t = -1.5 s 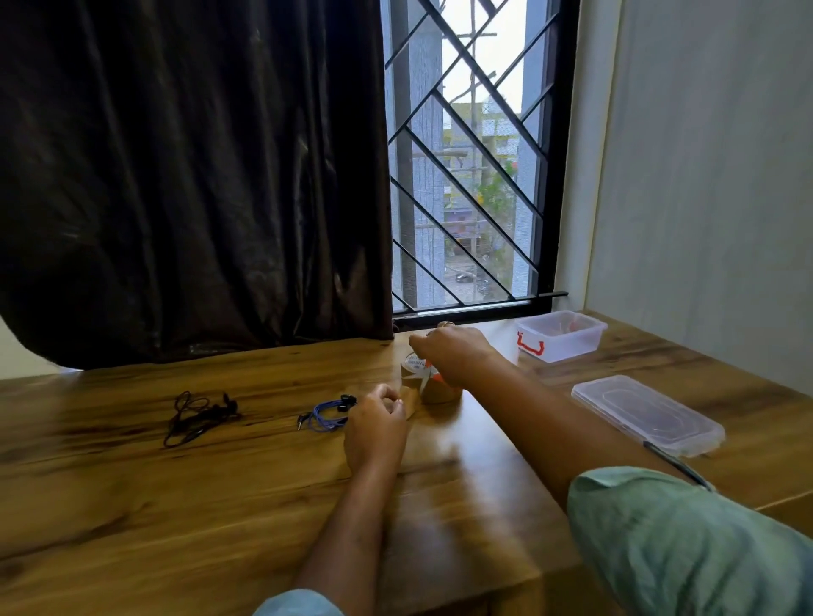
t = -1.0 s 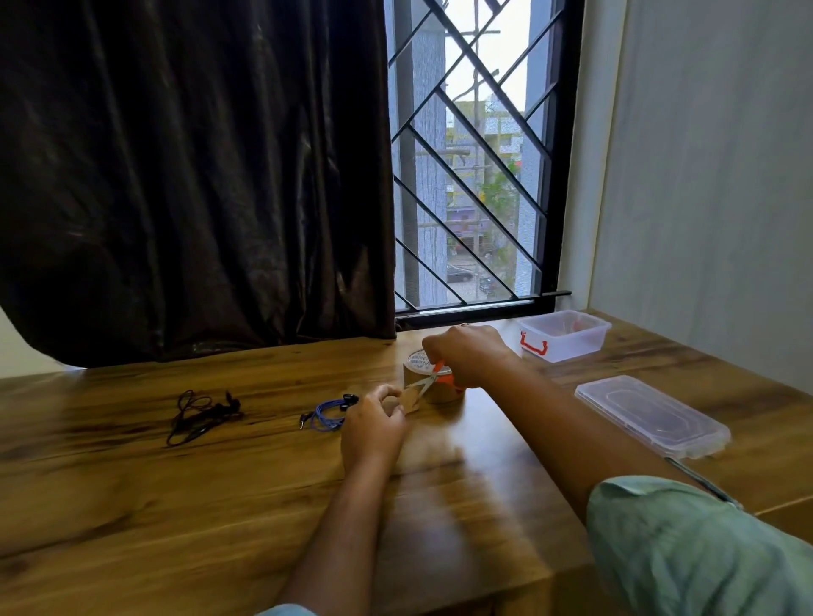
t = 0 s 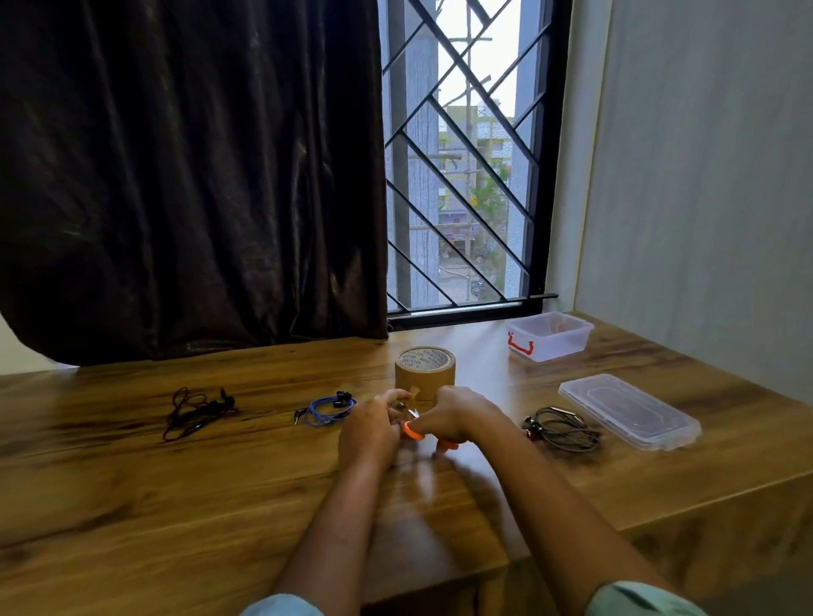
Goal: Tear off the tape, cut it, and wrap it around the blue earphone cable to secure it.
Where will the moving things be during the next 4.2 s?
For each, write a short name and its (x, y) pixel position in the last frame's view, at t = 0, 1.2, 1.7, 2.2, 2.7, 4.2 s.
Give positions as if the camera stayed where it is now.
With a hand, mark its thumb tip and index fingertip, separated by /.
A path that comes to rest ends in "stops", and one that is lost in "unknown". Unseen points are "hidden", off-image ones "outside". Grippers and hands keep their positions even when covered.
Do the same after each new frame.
orange-handled scissors: (419, 429) (417, 427) (426, 432) (434, 434) (443, 442) (441, 421)
left hand: (408, 420)/(410, 388) (393, 418)/(394, 388) (392, 409)/(391, 399) (393, 411)/(397, 408) (410, 401)/(395, 393) (390, 388)/(390, 391)
right hand: (405, 433)/(427, 434) (414, 432)/(427, 424) (415, 438)/(440, 441) (409, 425)/(440, 444) (420, 431)/(446, 457) (432, 421)/(444, 430)

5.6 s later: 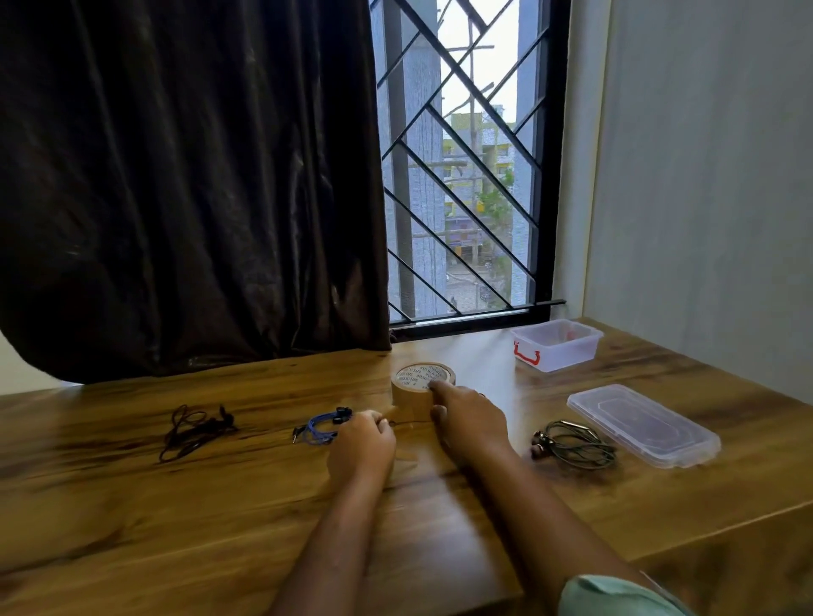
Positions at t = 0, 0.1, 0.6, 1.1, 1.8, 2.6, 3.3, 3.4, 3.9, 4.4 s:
brown tape roll: (422, 390) (422, 389) (441, 378) (443, 377) (443, 378) (444, 379) (444, 380) (445, 379) (482, 374) (490, 374)
small strip of brown tape: hidden hidden hidden (445, 458) (444, 459) (444, 460) (419, 444) (416, 438) (421, 428) (352, 393)
left hand: (380, 414)/(381, 413) (380, 414)/(381, 412) (418, 412)/(407, 389) (430, 404)/(422, 387) (431, 410)/(431, 382) (435, 407)/(427, 378) (396, 394)/(395, 378) (388, 392)/(391, 381) (400, 391)/(402, 383) (339, 393)/(342, 382)
right hand: (438, 402)/(429, 379) (436, 393)/(431, 384) (436, 382)/(446, 384) (428, 394)/(438, 362) (452, 387)/(448, 365) (453, 386)/(446, 376) (459, 389)/(449, 368) (461, 388)/(449, 371) (509, 374)/(493, 367) (410, 388)/(402, 381)

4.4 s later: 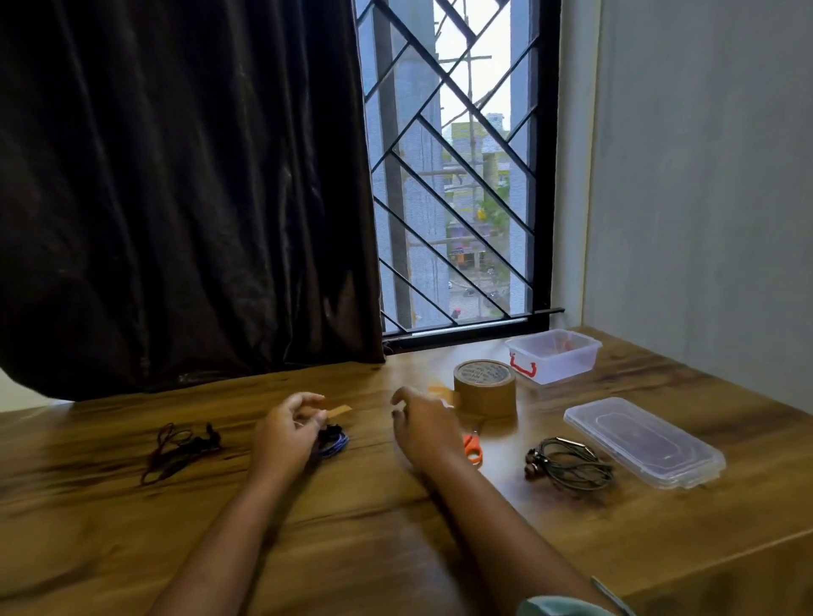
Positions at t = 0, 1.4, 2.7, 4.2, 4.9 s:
small strip of brown tape: (338, 411) (311, 415) (320, 406) (328, 409) (328, 405)
blue earphones: (329, 442) (309, 444) (305, 439) (308, 434) (307, 431)
left hand: (324, 411)/(327, 400) (315, 437)/(308, 427) (323, 414)/(330, 402) (318, 412)/(327, 398) (315, 408)/(325, 399)
right hand: (398, 405)/(391, 397) (329, 406)/(318, 398) (326, 420)/(312, 399) (327, 405)/(317, 398) (326, 404)/(315, 399)

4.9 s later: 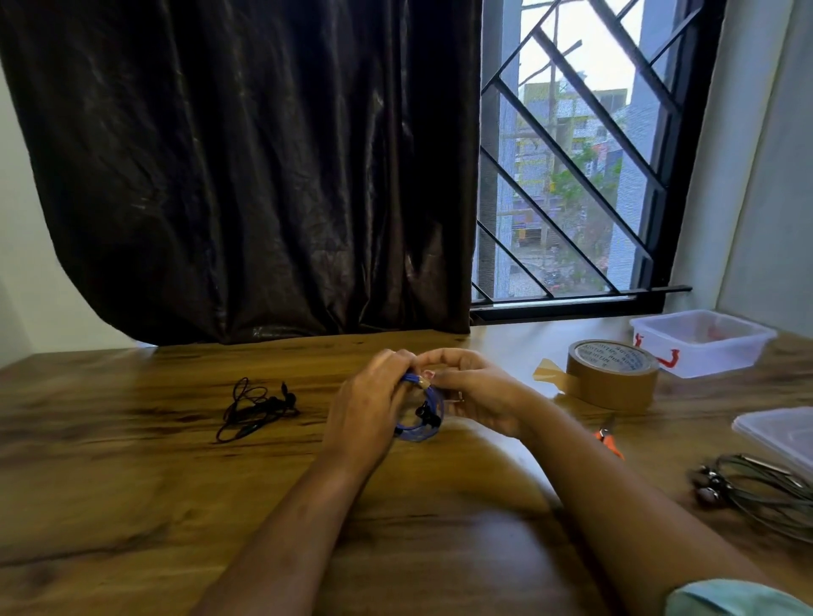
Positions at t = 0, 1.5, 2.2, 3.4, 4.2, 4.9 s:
small strip of brown tape: (424, 377) (450, 381) (611, 478) (663, 500) (642, 493) (695, 493)
blue earphones: (418, 410) (442, 409) (593, 510) (662, 537) (654, 528) (710, 547)
left hand: (409, 379)/(422, 369) (440, 387)/(436, 387) (588, 483)/(614, 475) (678, 502)/(711, 483) (650, 486)/(665, 484) (688, 489)/(723, 508)
right hand: (421, 376)/(407, 368) (455, 406)/(470, 392) (633, 506)/(632, 453) (672, 508)/(700, 474) (663, 500)/(703, 479) (735, 519)/(736, 506)

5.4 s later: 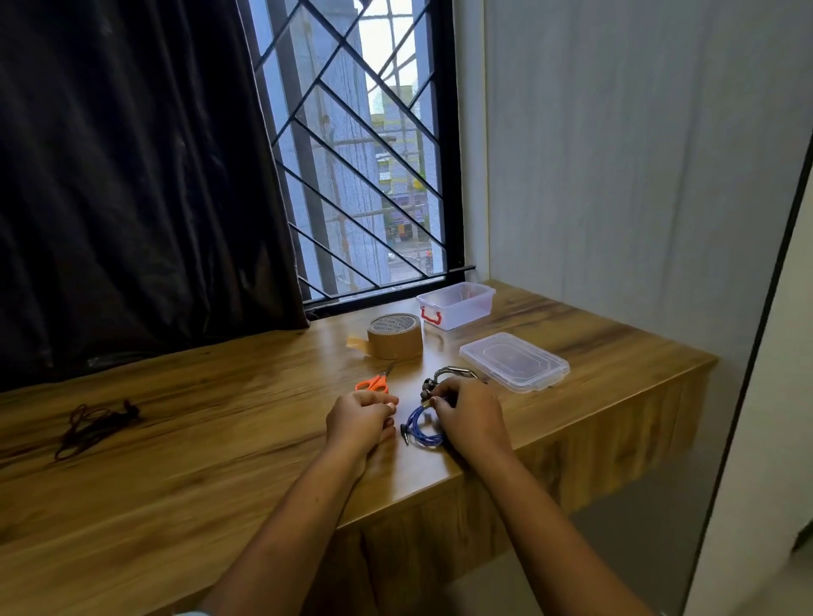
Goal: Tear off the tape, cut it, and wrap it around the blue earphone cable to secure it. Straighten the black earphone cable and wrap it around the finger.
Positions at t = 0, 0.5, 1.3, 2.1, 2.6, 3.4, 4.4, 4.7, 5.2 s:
blue earphones: (426, 425) (441, 414) stops
black earphones: (97, 428) (97, 428) (156, 410) (238, 383) (231, 381) (237, 386) (221, 389) (249, 361) (253, 367)
left hand: (388, 406)/(397, 401) (276, 403)/(284, 396) (156, 411)/(152, 416) (220, 358)/(211, 364) (207, 365)/(221, 352) (243, 365)/(225, 337) (217, 373)/(216, 328) (172, 337)/(201, 339) (206, 378)/(209, 369)
right hand: (435, 397)/(428, 391) (282, 425)/(274, 406) (173, 428)/(166, 391) (247, 376)/(232, 367) (266, 360)/(255, 340) (218, 369)/(213, 355) (221, 381)/(216, 361) (255, 372)/(249, 338) (233, 369)/(282, 295)

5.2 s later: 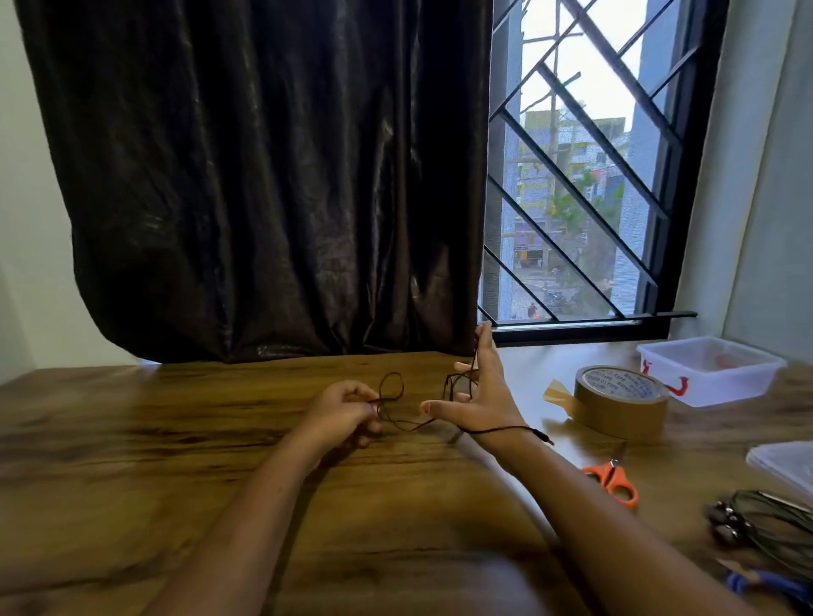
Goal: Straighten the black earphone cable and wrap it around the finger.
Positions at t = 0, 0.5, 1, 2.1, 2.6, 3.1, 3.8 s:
black earphones: (432, 406) (427, 424) (410, 432) (437, 439) (440, 441) (427, 410) (420, 424)
left hand: (376, 406)/(378, 394) (439, 390)/(442, 388) (355, 387)/(374, 389) (242, 378)/(236, 365) (438, 390)/(430, 373) (398, 366)/(416, 372) (408, 365)/(417, 375)
right hand: (414, 407)/(479, 319) (428, 394)/(436, 332) (475, 375)/(523, 306) (459, 353)/(448, 389) (437, 362)/(441, 385) (435, 388)/(414, 362) (423, 384)/(417, 390)

